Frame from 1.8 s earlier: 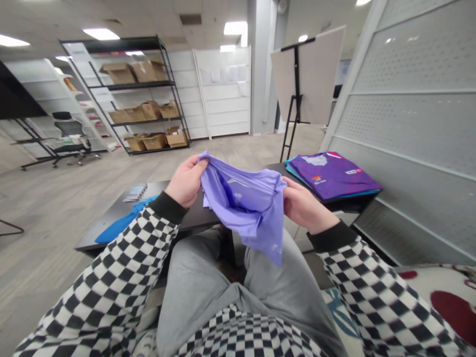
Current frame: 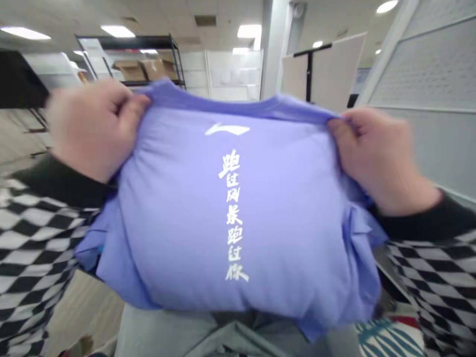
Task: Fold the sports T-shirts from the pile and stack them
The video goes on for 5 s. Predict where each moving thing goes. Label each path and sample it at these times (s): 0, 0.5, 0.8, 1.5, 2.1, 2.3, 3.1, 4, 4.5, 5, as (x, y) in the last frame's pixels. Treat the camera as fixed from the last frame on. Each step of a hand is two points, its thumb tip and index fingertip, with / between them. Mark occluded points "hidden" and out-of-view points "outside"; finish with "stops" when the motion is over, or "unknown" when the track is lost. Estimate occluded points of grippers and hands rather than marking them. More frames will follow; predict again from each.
lavender sports T-shirt: (234, 208) (242, 231) (242, 222) (243, 218) (242, 223) (241, 225) (236, 220) (244, 216) (243, 221) (243, 213)
crumpled blue T-shirt: (145, 221) (145, 221) (145, 221) (145, 221) (145, 221) (145, 221) (145, 221) (145, 221) (114, 233) (123, 216)
left hand: (162, 122)/(153, 131) (215, 185)/(210, 190) (215, 182)/(207, 187) (241, 185)/(239, 181) (242, 187)/(238, 182) (240, 186)/(236, 180) (237, 187)/(234, 181) (225, 183)/(224, 178) (121, 226)/(116, 225) (179, 197)/(177, 194)
right hand: (330, 124)/(326, 129) (270, 187)/(274, 191) (265, 181)/(270, 183) unknown

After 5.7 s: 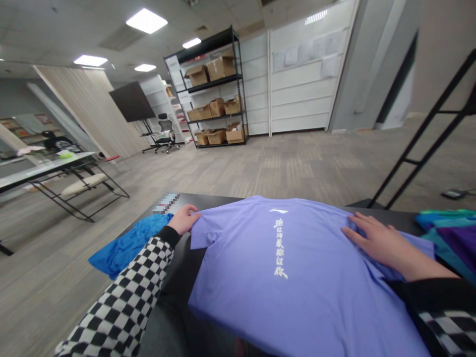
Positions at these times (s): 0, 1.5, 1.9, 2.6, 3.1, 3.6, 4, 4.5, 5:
lavender sports T-shirt: (290, 270) (289, 272) (288, 271) (285, 274) (271, 271) (274, 273) (279, 273) (284, 279) (284, 281)
left hand: (201, 214)/(198, 213) (203, 224)/(204, 209) (206, 224)/(207, 212) (212, 226)/(210, 214) (208, 223)/(208, 212) (208, 221)/(206, 212) (211, 223)/(209, 214) (270, 212)/(265, 201) (278, 215)/(269, 201)
right hand: (346, 227)/(347, 219) (348, 227)/(348, 218) (347, 228)/(348, 219) (344, 231)/(345, 220) (354, 227)/(352, 216) (360, 226)/(358, 216) (348, 232)/(348, 219) (335, 228)/(331, 213) (332, 234)/(334, 216)

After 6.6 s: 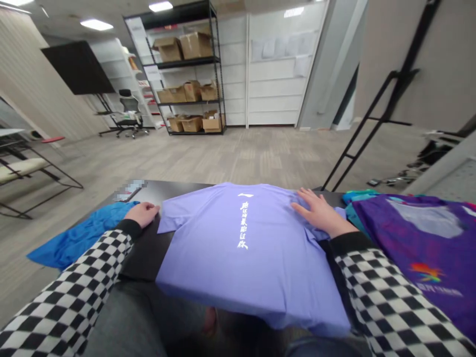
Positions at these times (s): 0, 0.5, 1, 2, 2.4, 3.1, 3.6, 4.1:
lavender sports T-shirt: (245, 246) (245, 246) (268, 256) (262, 251) (262, 250) (261, 248) (261, 249) (253, 262)
left hand: (161, 206)/(157, 210) (177, 197)/(172, 198) (278, 183)/(269, 186) (228, 186)/(228, 187) (225, 178)/(228, 181) (222, 206)/(226, 194) (212, 212)/(215, 199) (188, 276)/(193, 280)
right hand: (293, 204)/(294, 192) (303, 198)/(302, 187) (307, 200)/(302, 188) (275, 224)/(269, 214) (272, 225)/(267, 216) (272, 225)/(266, 216) (273, 224)/(268, 217) (258, 329)/(248, 313)

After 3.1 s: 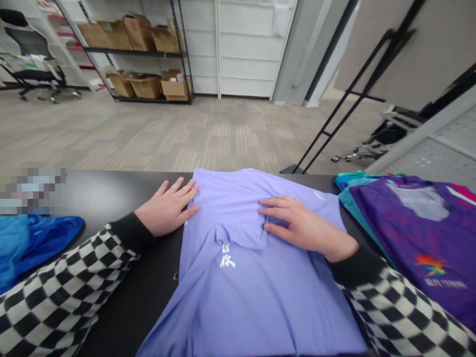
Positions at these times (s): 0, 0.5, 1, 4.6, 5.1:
lavender sports T-shirt: (253, 258) (252, 257) (251, 298) (238, 269) (248, 257)
left hand: (196, 205)/(199, 185) (181, 217)/(184, 195) (142, 354)/(155, 345) unknown
right hand: (265, 227)/(256, 214) (266, 224)/(258, 214) outside (232, 205)/(226, 199) (261, 209)/(257, 197)

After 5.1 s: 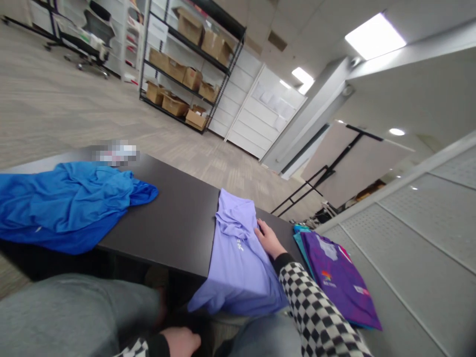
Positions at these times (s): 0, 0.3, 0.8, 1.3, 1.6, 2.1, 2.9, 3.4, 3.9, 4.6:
left hand: outside (235, 319)/(237, 325) (232, 228)/(228, 230) (231, 218)/(230, 215) (236, 215)/(233, 214) (236, 217)/(235, 215) (246, 232)/(250, 234) (245, 230)/(245, 233) (237, 226)/(244, 228) (239, 221)/(246, 222)
right hand: (258, 226)/(256, 219) (257, 230)/(253, 222) (258, 229)/(254, 219) (255, 227)/(253, 219) (258, 229)/(257, 216) (250, 210)/(246, 203) (254, 207)/(254, 206) (254, 206)/(255, 212) (256, 203)/(251, 208) (253, 208)/(253, 213)

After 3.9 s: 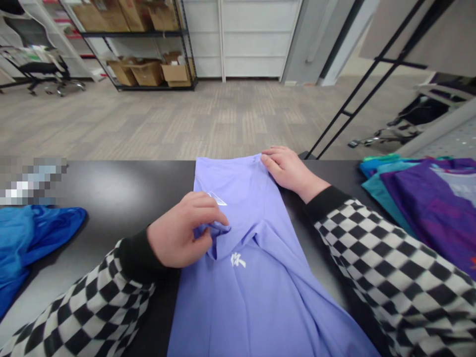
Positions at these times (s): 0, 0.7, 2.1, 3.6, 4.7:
left hand: (214, 228)/(229, 228) (216, 218)/(233, 213) (215, 236)/(233, 242) (216, 245)/(224, 253) (215, 246)/(210, 249)
right hand: (259, 159)/(258, 167) (260, 167)/(263, 175) (264, 152)/(265, 167) (264, 163)/(253, 152) (258, 167)/(262, 172)

